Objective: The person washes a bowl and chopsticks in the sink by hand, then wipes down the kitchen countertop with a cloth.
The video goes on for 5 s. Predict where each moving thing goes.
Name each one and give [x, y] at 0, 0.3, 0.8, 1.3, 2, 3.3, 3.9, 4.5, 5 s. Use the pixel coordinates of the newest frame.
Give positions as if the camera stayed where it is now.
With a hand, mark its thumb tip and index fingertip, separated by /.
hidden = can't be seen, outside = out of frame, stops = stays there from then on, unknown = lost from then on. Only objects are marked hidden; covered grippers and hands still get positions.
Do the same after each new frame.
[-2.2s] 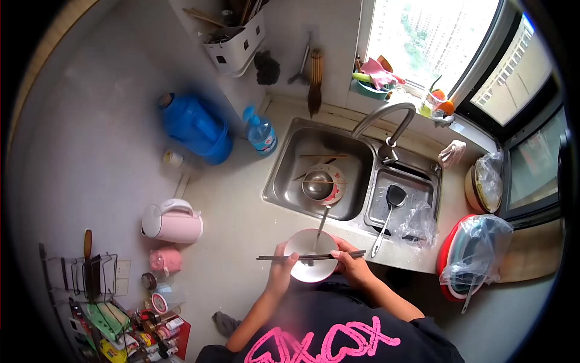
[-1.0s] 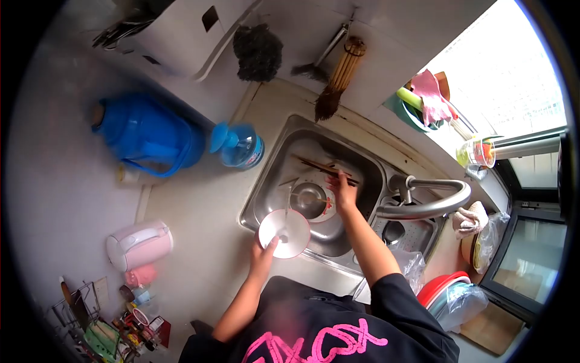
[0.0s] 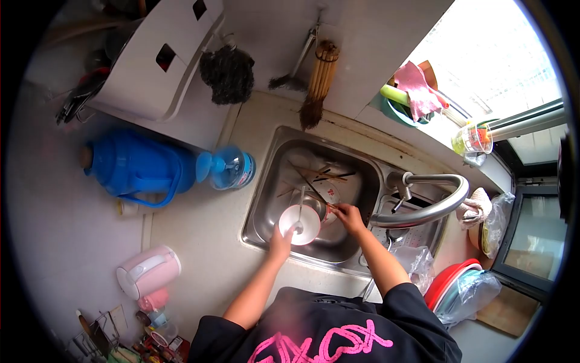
white bowl with pink rim: [299, 224] [300, 223] [305, 218] [308, 211] stops
metal spoon: [301, 205] [304, 205] [312, 199] [315, 198] [316, 203] hidden hidden hidden hidden
pair of dark chopsticks: [323, 174] [323, 174] [323, 174] [323, 174] [323, 174] [321, 179] [315, 175] [325, 173] [354, 201]
light wooden chopstick: [313, 188] [329, 188] [315, 177] hidden hidden hidden hidden hidden hidden
left hand: [294, 228]/[284, 222] [294, 227]/[282, 221] [299, 222]/[290, 215] [302, 211]/[293, 202] [298, 196]/[291, 191] [325, 188]/[320, 184] [319, 189]/[315, 183] [319, 186]/[315, 180] [331, 184]/[327, 170]
right hand: [332, 210]/[333, 206] [354, 193]/[351, 193] [335, 178]/[337, 174] [356, 188]/[358, 185] [328, 205]/[329, 199] [344, 175]/[341, 176] [319, 175]/[321, 176] [343, 175]/[341, 178] [380, 206]/[379, 207]

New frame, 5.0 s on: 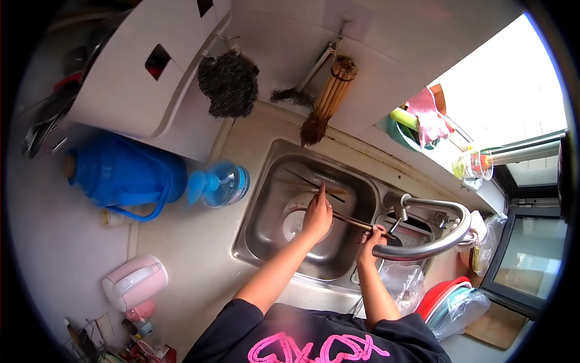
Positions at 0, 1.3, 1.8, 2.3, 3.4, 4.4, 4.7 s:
pair of dark chopsticks: [351, 221] [310, 191] [308, 191] [308, 191] [308, 191] [308, 191] hidden
light wooden chopstick: hidden [310, 195] [338, 208] [325, 207] [318, 212] hidden hidden
left hand: [328, 202]/[324, 187] [296, 239]/[298, 232] [298, 216]/[298, 213] [316, 212]/[319, 211] [334, 291]/[329, 293] outside outside
right hand: [376, 226]/[374, 227] [338, 191]/[333, 194] [351, 207]/[348, 210] [331, 209]/[329, 209] [308, 303]/[302, 296] outside outside

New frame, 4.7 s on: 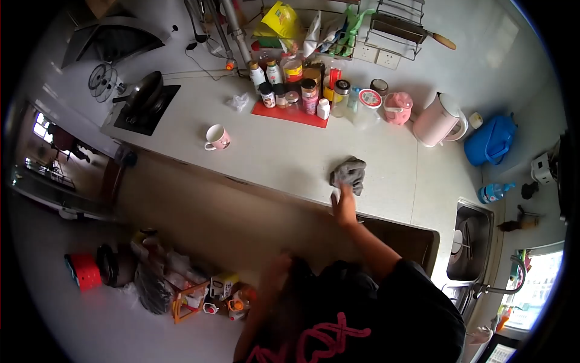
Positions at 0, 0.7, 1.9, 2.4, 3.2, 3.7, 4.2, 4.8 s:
gray cleaning cloth: [349, 174] [366, 176] [382, 178] [373, 155] [331, 189] [297, 131] [268, 172] [264, 132]
left hand: [283, 262]/[287, 257] [290, 224]/[295, 223] [372, 196]/[377, 185] [366, 167]/[369, 156] [321, 203]/[324, 189] [287, 138]/[293, 129] [257, 186]/[264, 172] [254, 146]/[257, 133]
right hand: [333, 195]/[338, 180] [351, 186]/[361, 169] [371, 204]/[371, 191] [367, 174]/[367, 160] [331, 207]/[324, 194] [296, 144]/[292, 131] [269, 190]/[264, 175] [261, 144]/[259, 133]

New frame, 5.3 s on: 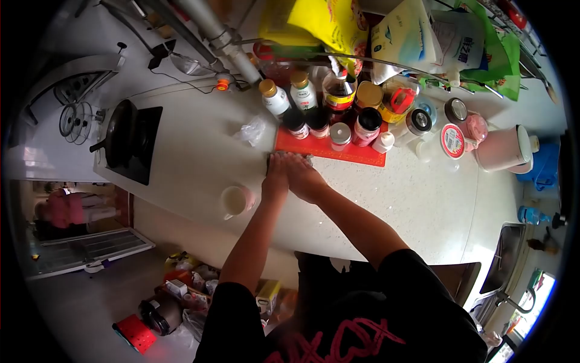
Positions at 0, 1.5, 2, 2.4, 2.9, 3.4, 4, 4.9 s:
gray cleaning cloth: [288, 162] [327, 167] [355, 247] [371, 209] [378, 190] [407, 196] [400, 243] [441, 203]
left hand: [282, 171]/[281, 156] [315, 175]/[320, 162] [342, 260]/[347, 247] [360, 218]/[364, 207] [366, 200]/[367, 186] [395, 203]/[402, 195] [386, 254]/[396, 245] [438, 211]/[439, 201]
right hand: [290, 178]/[285, 158] [319, 182]/[320, 164] [351, 264]/[349, 250] [371, 223]/[367, 211] [379, 206]/[370, 194] [414, 206]/[402, 201] [401, 258]/[391, 249] [442, 218]/[438, 210]

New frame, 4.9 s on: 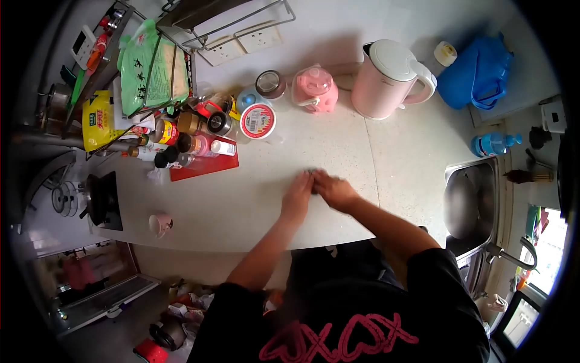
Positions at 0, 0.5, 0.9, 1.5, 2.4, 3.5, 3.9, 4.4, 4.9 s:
gray cleaning cloth: [314, 178] [320, 213] [296, 145] [309, 184] [285, 194] [280, 179] [281, 187] [280, 189] [276, 166]
left hand: [309, 187]/[310, 177] [310, 223]/[314, 214] [289, 151]/[294, 142] [298, 199]/[301, 189] [276, 199]/[279, 190] [270, 185]/[274, 176] [273, 199]/[276, 190] [276, 198]/[278, 188] [272, 173]/[273, 163]
right hand: [323, 193]/[315, 186] [332, 218]/[318, 218] [308, 150]/[296, 148] [319, 197]/[304, 194] [290, 198]/[280, 196] [289, 187]/[278, 183] [290, 197]/[279, 193] [291, 200]/[280, 194] [286, 174]/[274, 171]

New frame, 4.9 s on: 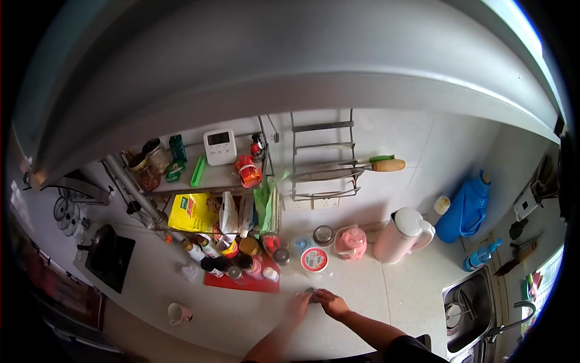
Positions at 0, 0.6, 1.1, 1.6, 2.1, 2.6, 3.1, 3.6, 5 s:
gray cleaning cloth: [314, 295] [312, 295] [313, 301] [313, 307] [314, 315] [315, 335] [318, 354] [338, 333] [346, 334]
left hand: [309, 300]/[310, 293] [307, 300]/[311, 293] [307, 307]/[312, 299] [308, 312]/[312, 305] [308, 321]/[312, 314] [309, 342]/[313, 335] [313, 359]/[315, 351] [330, 335]/[334, 329] [338, 340]/[342, 333]
right hand: [322, 302]/[313, 298] [321, 302]/[312, 297] [320, 308]/[312, 303] [322, 313]/[313, 308] [324, 321]/[315, 317] [326, 341]/[316, 339] [327, 358]/[316, 355] [346, 335]/[336, 335] [356, 339]/[347, 338]

